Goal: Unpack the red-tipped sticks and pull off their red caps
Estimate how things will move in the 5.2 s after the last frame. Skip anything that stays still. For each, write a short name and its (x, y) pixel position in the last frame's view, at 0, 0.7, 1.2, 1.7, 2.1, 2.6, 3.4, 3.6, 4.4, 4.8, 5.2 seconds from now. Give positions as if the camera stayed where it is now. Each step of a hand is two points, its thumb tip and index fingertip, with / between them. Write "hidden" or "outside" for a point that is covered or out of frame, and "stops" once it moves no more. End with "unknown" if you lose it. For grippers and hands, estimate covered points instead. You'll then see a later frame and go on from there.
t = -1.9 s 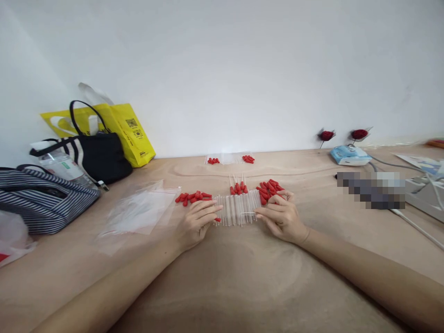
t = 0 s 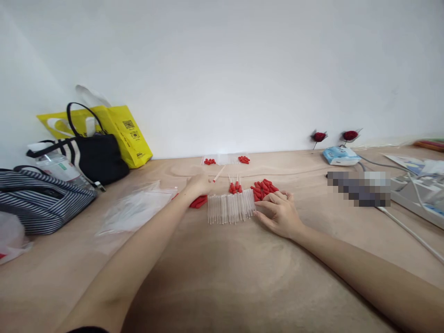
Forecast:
clear stick: (219, 173) (231, 214) (235, 221) (241, 197) (232, 210) hidden hidden hidden hidden hidden hidden
red cap: (211, 181) (219, 215) (222, 222) (174, 187) (178, 193) hidden hidden hidden hidden hidden hidden
clear stick: hidden hidden hidden hidden hidden hidden (235, 181) (234, 181) (229, 216) (230, 222) (246, 209)
red cap: hidden hidden hidden hidden hidden hidden (235, 190) (233, 190) (217, 217) (216, 223) (197, 211)
left hand: (213, 183)/(211, 188) (220, 217)/(223, 212) (216, 220)/(223, 224) (178, 191)/(183, 183) (181, 191)/(181, 188) (177, 191)/(181, 193) (236, 185)/(231, 191) (232, 184)/(230, 188) (218, 219)/(221, 214) (215, 222)/(218, 224) (196, 211)/(203, 209)
right hand: (257, 212)/(256, 205) (234, 216)/(226, 212) (240, 220)/(234, 221) (241, 200)/(236, 198) (228, 204)/(229, 209) (219, 222)/(227, 212) (257, 215)/(255, 215) (258, 214)/(256, 214) (236, 217)/(228, 215) (239, 222)/(231, 222) (252, 212)/(246, 210)

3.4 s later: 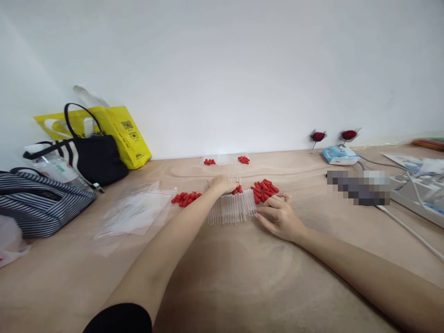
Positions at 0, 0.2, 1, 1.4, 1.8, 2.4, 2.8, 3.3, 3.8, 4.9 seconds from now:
clear stick: (235, 181) (234, 181) (230, 217) (230, 223) (246, 210) (223, 210) hidden hidden hidden hidden
red cap: (234, 191) (233, 190) (217, 218) (217, 224) (197, 212) (173, 201) (168, 205) stops
clear stick: hidden hidden hidden (231, 181) (231, 181) (231, 181) (231, 181) (231, 181) (225, 172) (232, 224)
red cap: hidden hidden hidden (231, 190) (231, 190) (231, 190) (231, 190) (231, 190) hidden (220, 225)
left hand: (236, 185)/(231, 191) (232, 184)/(229, 189) (218, 220)/(221, 215) (215, 223)/(219, 225) (196, 212)/(203, 210) (176, 203)/(171, 200) (180, 200)/(176, 195) (229, 187)/(224, 192) (227, 179)/(226, 183) (218, 225)/(223, 226)
right hand: (258, 215)/(256, 215) (259, 214)/(256, 214) (236, 217)/(229, 215) (239, 223)/(231, 223) (252, 212)/(246, 211) (222, 207)/(219, 206) (210, 223)/(211, 207) (265, 206)/(265, 211) (264, 207)/(261, 207) (236, 226)/(231, 223)

